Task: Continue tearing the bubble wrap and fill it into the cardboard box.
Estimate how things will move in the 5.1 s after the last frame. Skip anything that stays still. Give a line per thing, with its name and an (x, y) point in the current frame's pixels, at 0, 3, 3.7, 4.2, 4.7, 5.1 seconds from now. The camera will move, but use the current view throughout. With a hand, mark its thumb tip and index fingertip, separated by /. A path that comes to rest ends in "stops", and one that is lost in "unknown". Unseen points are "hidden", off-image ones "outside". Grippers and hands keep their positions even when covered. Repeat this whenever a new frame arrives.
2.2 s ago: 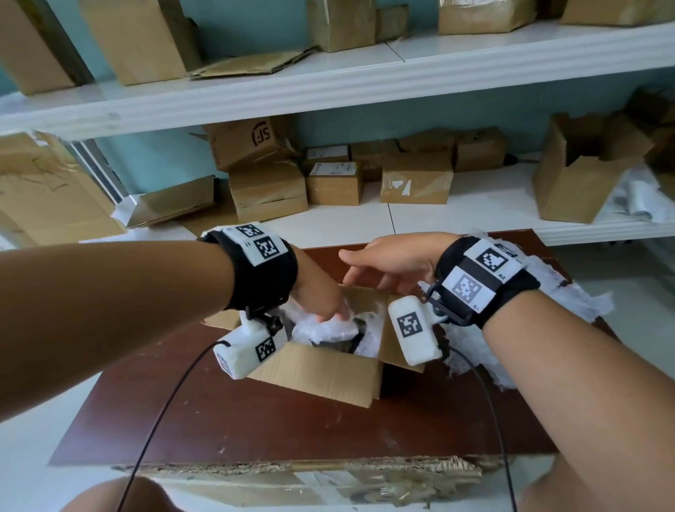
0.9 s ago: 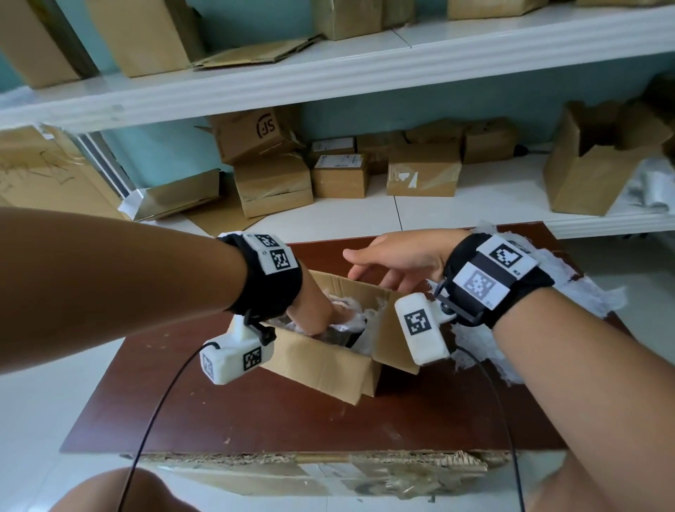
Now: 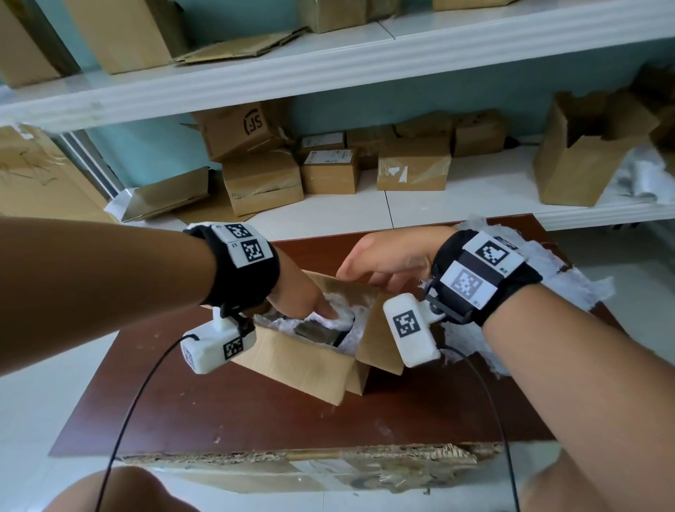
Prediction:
small open cardboard box: (314, 338) (317, 310) (325, 300) (321, 303) (326, 298) (325, 303)
bubble wrap piece: (337, 315) (290, 306) (329, 284) stops
left hand: (319, 333)/(310, 323) (307, 300)/(326, 297) (315, 311)/(299, 305) (312, 266)/(318, 282) (292, 314)/(297, 307) (331, 315)/(324, 303)
right hand: (341, 279)/(342, 289) (335, 293)/(346, 288) (365, 278)/(357, 271) (366, 277)/(357, 272) (397, 240)/(389, 240) (436, 293)/(430, 295)

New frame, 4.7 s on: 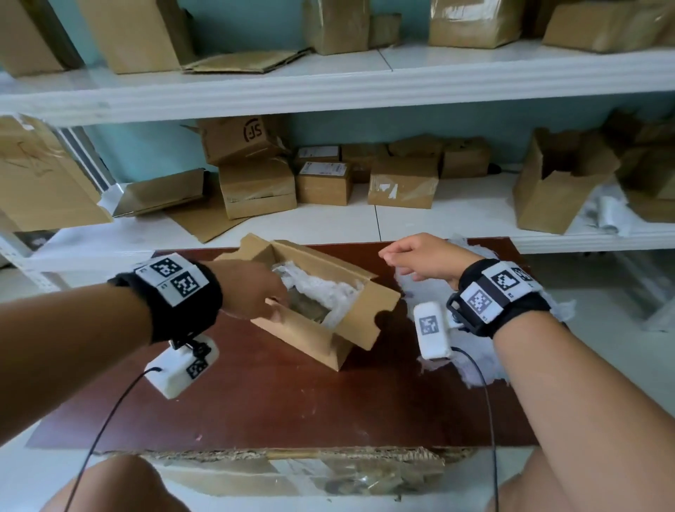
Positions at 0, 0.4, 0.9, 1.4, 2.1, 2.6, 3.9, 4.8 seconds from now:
small open cardboard box: (314, 304) (313, 309) (309, 306) (307, 310) (296, 332) (296, 332) (305, 316) (308, 313)
bubble wrap piece: (454, 290) (454, 290) (445, 280) (433, 274) (342, 207) (293, 215) (258, 303) (260, 307)
left hand: (282, 318)/(286, 311) (319, 320)/(312, 309) (290, 298)/(299, 244) (262, 287)/(294, 264) (332, 173)/(362, 198) (317, 219)/(326, 218) (266, 295)/(286, 292) (270, 317)/(253, 328)
right hand: (384, 254)/(376, 254) (417, 306)/(411, 307) (442, 279)/(425, 288) (449, 263)/(438, 263) (357, 227)/(340, 207) (315, 203)/(307, 196) (368, 308)/(352, 266) (364, 310)/(351, 266)

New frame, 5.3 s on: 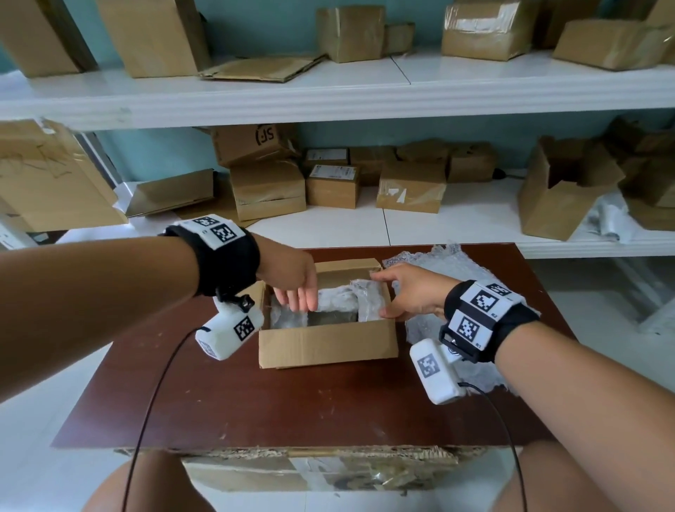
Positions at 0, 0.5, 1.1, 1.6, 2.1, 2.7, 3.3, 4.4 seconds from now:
small open cardboard box: (328, 319) (328, 317) (329, 323) (329, 321) (332, 333) (333, 339) stops
bubble wrap piece: (448, 266) (448, 266) (448, 266) (470, 300) (471, 306) (497, 283) (431, 193) (321, 259)
left hand: (303, 296)/(311, 312) (281, 321)/(277, 331) (307, 283)/(328, 283) (302, 277)/(318, 270) (309, 271)/(333, 275) (356, 261)/(378, 274) (390, 200)/(398, 201) (315, 255)/(325, 237)
right hand: (382, 316)/(371, 273) (381, 316)/(370, 274) (441, 320)/(421, 309) (470, 306)/(447, 307) (469, 292)/(466, 291) (501, 275)/(491, 274) (388, 230)/(373, 220) (349, 245)/(346, 254)

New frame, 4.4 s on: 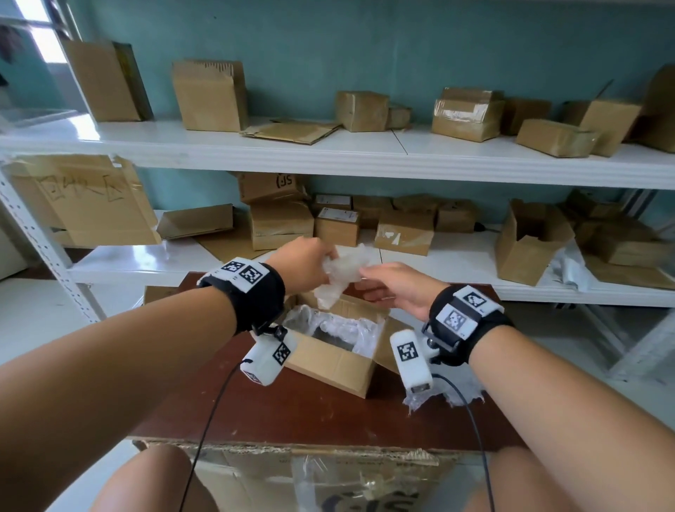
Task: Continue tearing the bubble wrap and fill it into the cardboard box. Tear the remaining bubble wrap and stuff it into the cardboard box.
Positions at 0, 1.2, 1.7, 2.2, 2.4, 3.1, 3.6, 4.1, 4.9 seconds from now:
small open cardboard box: (332, 343) (313, 370) (316, 379) (311, 382) (310, 381) (312, 372) (318, 345) (318, 356) (322, 355)
bubble wrap piece: (344, 271) (304, 305) (322, 310) (326, 320) (324, 318) (281, 336) (281, 336) (281, 336) hidden
bubble wrap piece: (443, 375) (443, 375) (443, 375) (443, 375) (443, 375) (443, 375) (443, 375) (426, 332) (421, 284)
left hand: (330, 276)/(338, 262) (296, 308)/(312, 307) (318, 320)/(320, 325) (323, 334)/(322, 334) (317, 340)/(316, 346) (312, 300)/(326, 316) (261, 331)/(260, 331) (254, 375)/(257, 369) (358, 370)/(335, 380)
right hand: (357, 269)/(353, 278) (333, 299)/(306, 290) (348, 317)/(333, 314) (350, 313)/(335, 313) (350, 314)/(334, 313) (375, 295)/(372, 286) (428, 353)/(434, 325) (419, 364)/(438, 356) (436, 269)/(425, 275)

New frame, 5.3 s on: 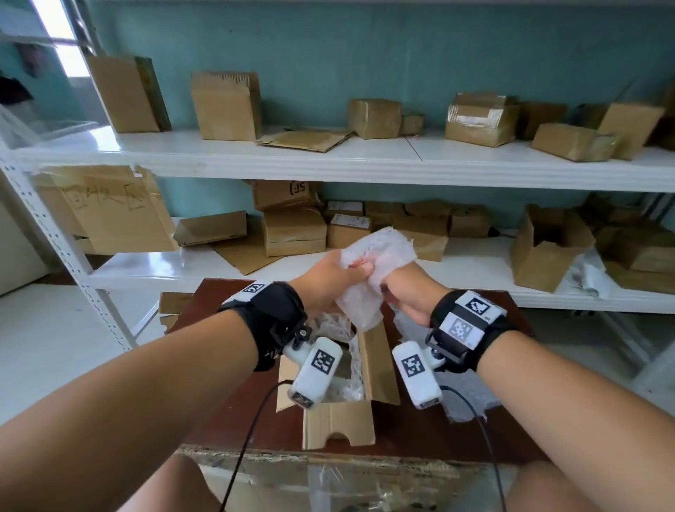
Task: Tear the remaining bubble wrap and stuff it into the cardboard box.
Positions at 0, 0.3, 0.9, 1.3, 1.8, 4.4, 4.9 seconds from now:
bubble wrap piece: (371, 269) (338, 280) (342, 303) (351, 311) (354, 318) (344, 333) (337, 333)
left hand: (376, 267)/(372, 266) (328, 278)/(331, 283) (340, 293)/(341, 274) (330, 316)/(346, 313) (333, 341)/(329, 345) (344, 335)/(341, 331) (311, 322)/(326, 327)
right hand: (366, 271)/(361, 270) (348, 271)/(354, 255) (345, 294)/(343, 296) (365, 330)/(351, 304) (361, 328)/(349, 313) (371, 310)/(347, 312) (442, 345)/(433, 329)

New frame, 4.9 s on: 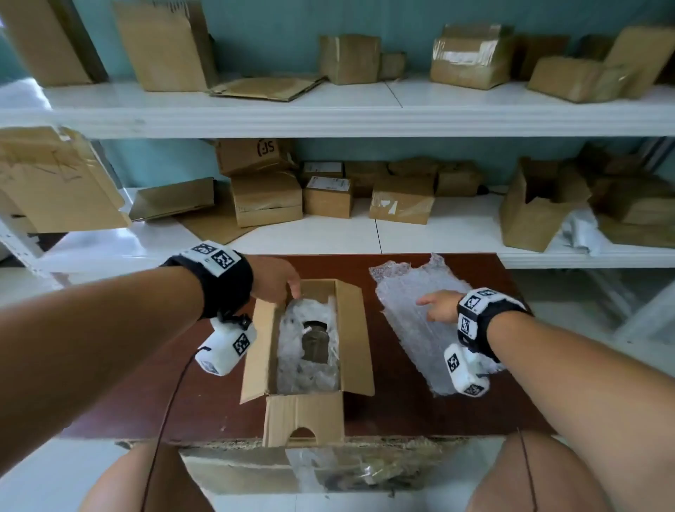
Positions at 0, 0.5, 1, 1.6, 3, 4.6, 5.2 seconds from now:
small open cardboard box: (308, 357) (306, 358) (323, 358) (318, 369) (321, 364) (321, 364) (298, 366)
bubble wrap piece: (424, 317) (429, 317) (440, 312) (337, 276) (296, 325) (300, 307) (310, 304)
left hand: (280, 301)/(297, 305) (276, 322)/(297, 302) (286, 323)/(288, 307) (352, 200)/(371, 237) (298, 291)/(316, 291) (303, 302)/(297, 300) (302, 308)/(296, 312)
right hand: (426, 316)/(416, 299) (440, 333)/(441, 343) (461, 274)/(446, 279) (359, 216)/(345, 210) (341, 305)/(334, 282) (333, 296)/(312, 298) (329, 311)/(321, 300)

